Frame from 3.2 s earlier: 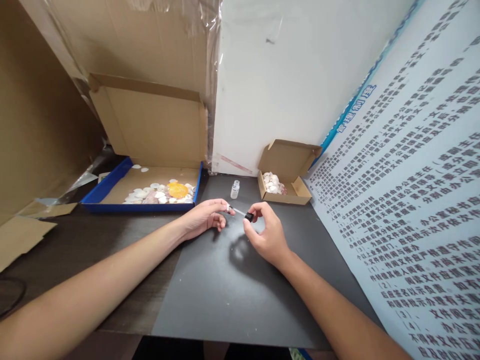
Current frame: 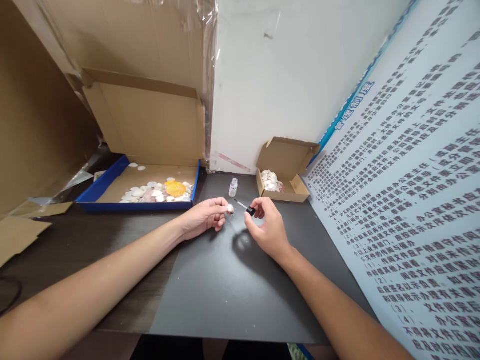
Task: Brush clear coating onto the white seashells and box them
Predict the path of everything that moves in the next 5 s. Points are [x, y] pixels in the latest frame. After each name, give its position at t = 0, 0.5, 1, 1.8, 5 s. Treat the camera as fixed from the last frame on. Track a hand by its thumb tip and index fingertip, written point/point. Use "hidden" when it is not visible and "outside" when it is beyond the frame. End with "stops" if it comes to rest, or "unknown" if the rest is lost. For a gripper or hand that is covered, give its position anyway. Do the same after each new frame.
small white speckled seashell: [230, 208] [233, 208] [237, 218] [238, 217] [232, 203]
black-capped applicator brush: [247, 209] [245, 208] [244, 215] [242, 226] [229, 211]
left hand: [233, 209]/[228, 212] [231, 209]/[231, 211] [236, 220]/[238, 221] [237, 219]/[237, 221] [232, 202]/[232, 206]
right hand: [248, 216]/[251, 211] [244, 213]/[246, 208] [237, 221]/[238, 217] [231, 224]/[233, 220] unknown

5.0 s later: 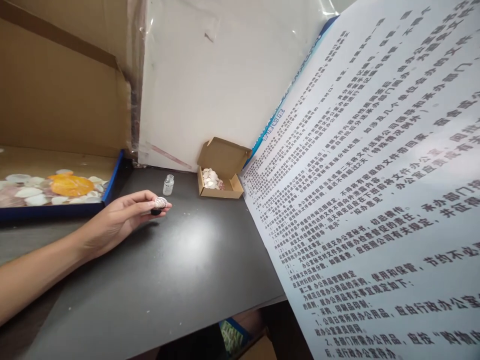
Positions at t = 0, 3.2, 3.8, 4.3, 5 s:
small white speckled seashell: [161, 202] [164, 211] [161, 210] [161, 204] [166, 215]
left hand: [159, 201]/[161, 206] [163, 212]/[160, 214] [162, 211]/[159, 212] [160, 207]/[158, 210] [166, 216]/[166, 221]

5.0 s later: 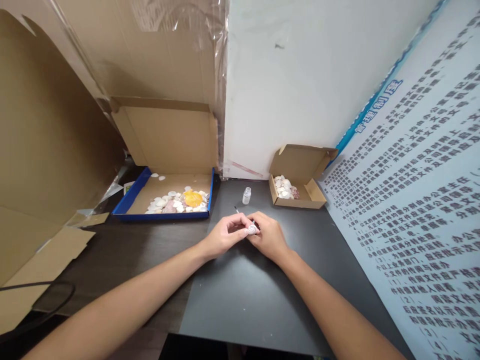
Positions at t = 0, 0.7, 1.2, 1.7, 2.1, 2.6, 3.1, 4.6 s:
small white speckled seashell: [253, 229] [242, 213] [241, 214] [242, 215] [243, 216] [243, 217] [244, 217] [239, 215]
black-capped applicator brush: [239, 213] [266, 215] [261, 215] [262, 214] [260, 218] stops
left hand: [253, 231]/[253, 233] [244, 213]/[240, 217] [243, 213]/[239, 217] [244, 215]/[238, 219] [244, 215]/[239, 219] [245, 216]/[240, 220] [245, 217]/[241, 221] [240, 215]/[237, 217]
right hand: [247, 228]/[245, 225] [266, 217]/[261, 213] [263, 219]/[266, 216] [262, 217]/[266, 216] [261, 220]/[265, 218] [261, 219]/[266, 217] [262, 218]/[266, 217] [258, 222]/[263, 218]

